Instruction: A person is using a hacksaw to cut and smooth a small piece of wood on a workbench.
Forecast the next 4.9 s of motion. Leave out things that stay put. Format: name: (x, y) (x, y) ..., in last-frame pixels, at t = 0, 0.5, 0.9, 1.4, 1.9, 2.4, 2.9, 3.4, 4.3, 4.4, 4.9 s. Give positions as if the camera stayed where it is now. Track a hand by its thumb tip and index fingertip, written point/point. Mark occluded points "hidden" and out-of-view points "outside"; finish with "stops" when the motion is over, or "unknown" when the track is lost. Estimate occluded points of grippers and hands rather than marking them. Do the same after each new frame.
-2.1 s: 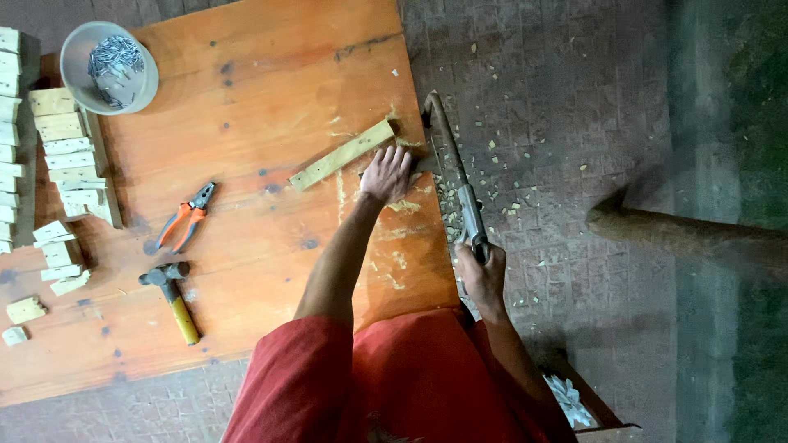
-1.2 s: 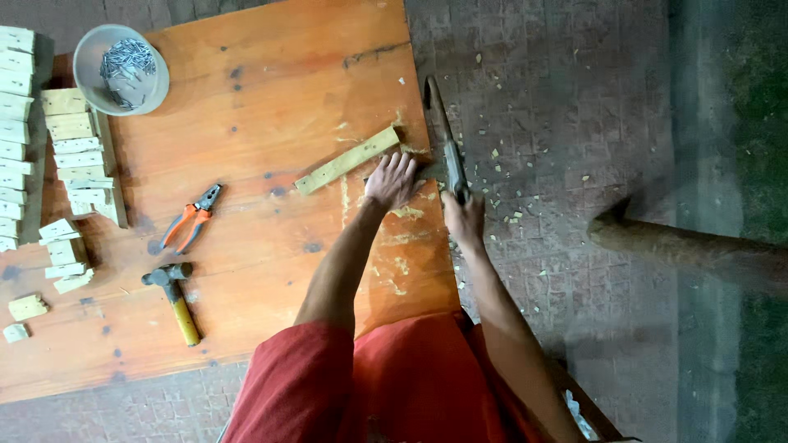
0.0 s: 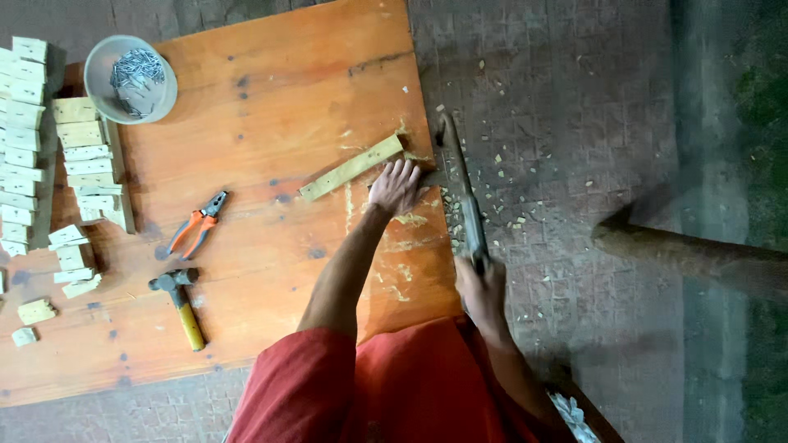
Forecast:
right hand: (454, 260)/(462, 286) (444, 194)/(448, 205) (469, 253)/(473, 277) (444, 179)/(448, 194) (462, 234)/(467, 253) (452, 254)/(464, 277) (449, 179)/(458, 200) (443, 227)/(447, 251) (451, 162)/(448, 182) (455, 149)/(451, 166) (456, 222)/(454, 250)

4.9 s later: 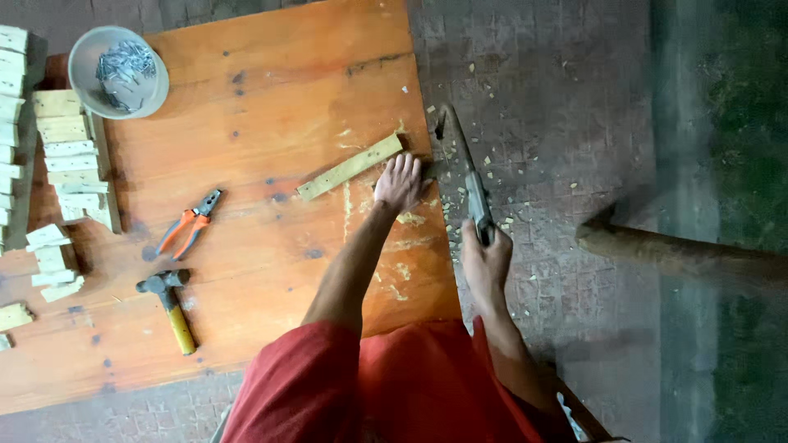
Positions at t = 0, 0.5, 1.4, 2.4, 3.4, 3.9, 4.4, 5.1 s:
right hand: (464, 221)/(462, 249) (475, 236)/(474, 264) (467, 189)/(463, 208) (474, 222)/(469, 243) (481, 234)/(477, 255) (464, 183)/(463, 204) (470, 243)/(473, 271) (475, 226)/(469, 252)

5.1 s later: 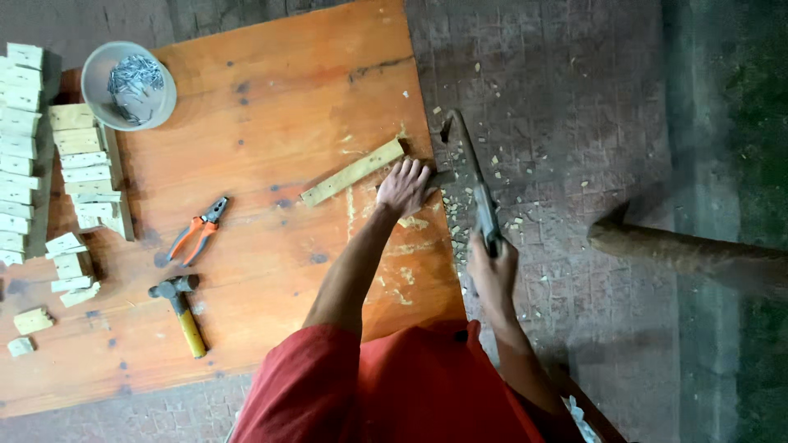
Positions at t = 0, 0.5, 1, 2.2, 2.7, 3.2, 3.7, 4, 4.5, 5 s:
right hand: (474, 233)/(468, 259) (482, 227)/(483, 254) (457, 178)/(457, 190) (472, 211)/(479, 233) (465, 194)/(465, 207) (481, 212)/(477, 234) (475, 204)/(475, 221) (476, 232)/(478, 255) (457, 163)/(455, 179) (473, 238)/(474, 258)

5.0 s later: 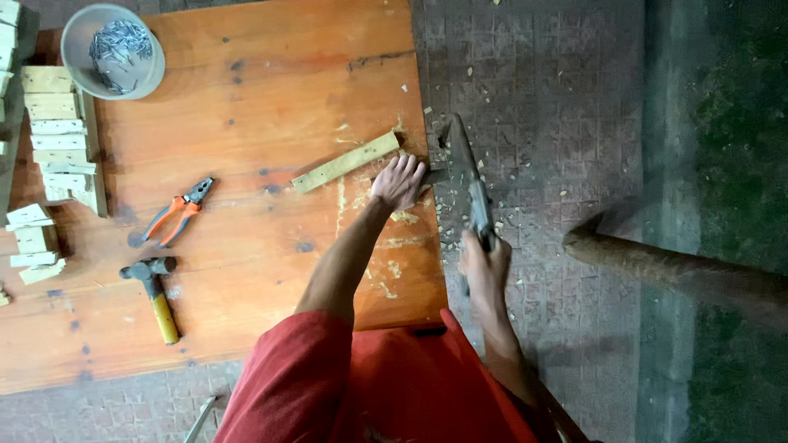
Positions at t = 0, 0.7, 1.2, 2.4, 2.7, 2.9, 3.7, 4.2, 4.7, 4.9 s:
right hand: (465, 233)/(465, 252) (452, 171)/(453, 178) (462, 223)/(460, 243) (466, 231)/(464, 261) (478, 212)/(479, 235) (478, 213)/(483, 237) (486, 218)/(491, 245) (453, 170)/(453, 182) (464, 243)/(466, 273) (466, 224)/(466, 253)

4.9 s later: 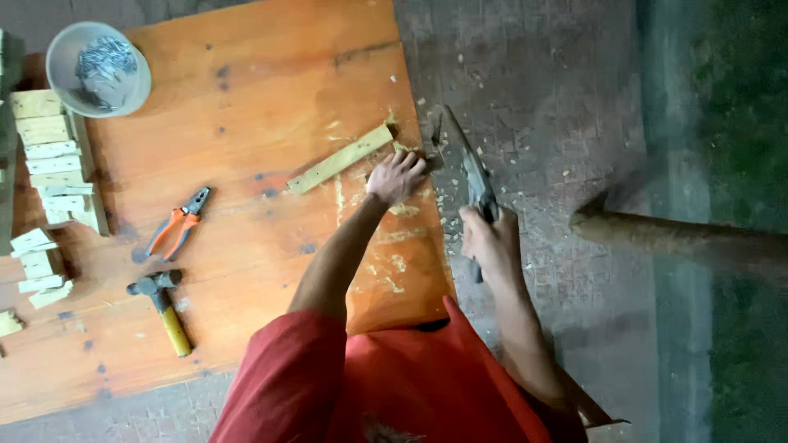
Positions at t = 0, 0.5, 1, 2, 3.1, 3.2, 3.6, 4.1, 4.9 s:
right hand: (464, 208)/(465, 237) (445, 144)/(445, 159) (462, 219)/(461, 238) (466, 218)/(470, 237) (443, 152)/(444, 163) (446, 164)/(450, 179) (462, 193)/(467, 210) (451, 160)/(453, 175) (449, 149)/(452, 163)

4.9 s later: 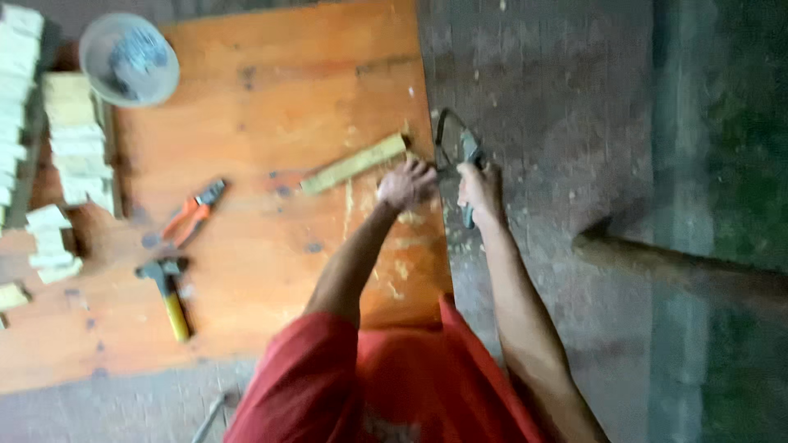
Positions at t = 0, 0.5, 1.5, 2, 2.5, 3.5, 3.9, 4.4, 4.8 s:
right hand: (461, 168)/(464, 182) (453, 164)/(453, 182) (464, 168)/(470, 182) (475, 186)/(483, 207) (484, 217)/(492, 240) (483, 245)/(491, 271) (467, 199)/(470, 217) (480, 238)/(489, 261) (456, 182)/(459, 196)

